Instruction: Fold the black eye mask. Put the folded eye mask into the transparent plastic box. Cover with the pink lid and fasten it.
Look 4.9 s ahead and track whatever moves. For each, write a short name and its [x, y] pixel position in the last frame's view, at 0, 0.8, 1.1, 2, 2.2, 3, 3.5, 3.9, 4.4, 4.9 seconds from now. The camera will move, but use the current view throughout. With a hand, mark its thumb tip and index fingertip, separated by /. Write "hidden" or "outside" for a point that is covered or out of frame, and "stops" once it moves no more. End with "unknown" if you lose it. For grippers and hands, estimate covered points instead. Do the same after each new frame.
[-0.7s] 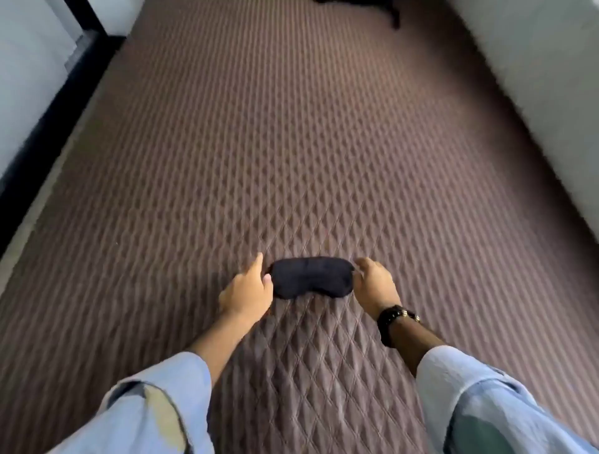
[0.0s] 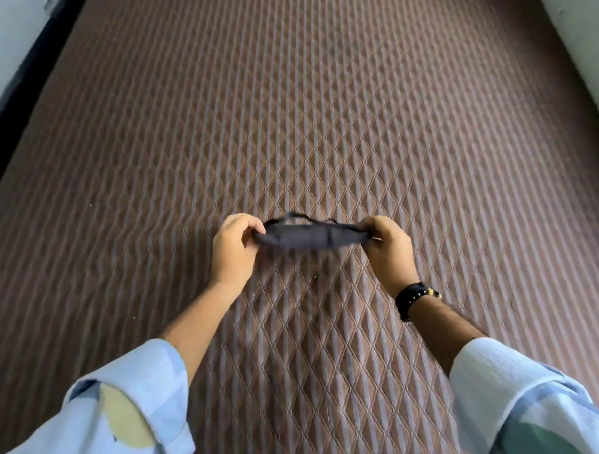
black eye mask: [312, 235] [326, 271] [341, 274] outside hidden hidden hidden hidden hidden hidden
left hand: [250, 242]/[261, 234] [296, 262]/[292, 280] [330, 271]/[336, 269] outside unknown
right hand: [370, 241]/[360, 229] [325, 311]/[319, 279] [392, 293]/[387, 282] outside unknown

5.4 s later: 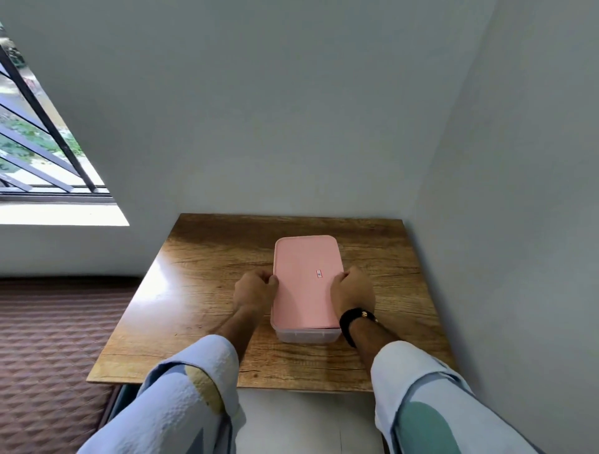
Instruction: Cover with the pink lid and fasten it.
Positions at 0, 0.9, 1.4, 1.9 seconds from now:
left hand: [272, 275]/[277, 276] [276, 276]/[270, 255] [278, 259]/[275, 255] [280, 238]/[284, 247]
right hand: [343, 272]/[343, 277] [338, 272]/[339, 277] [335, 252]/[335, 265] [336, 245]/[336, 247]

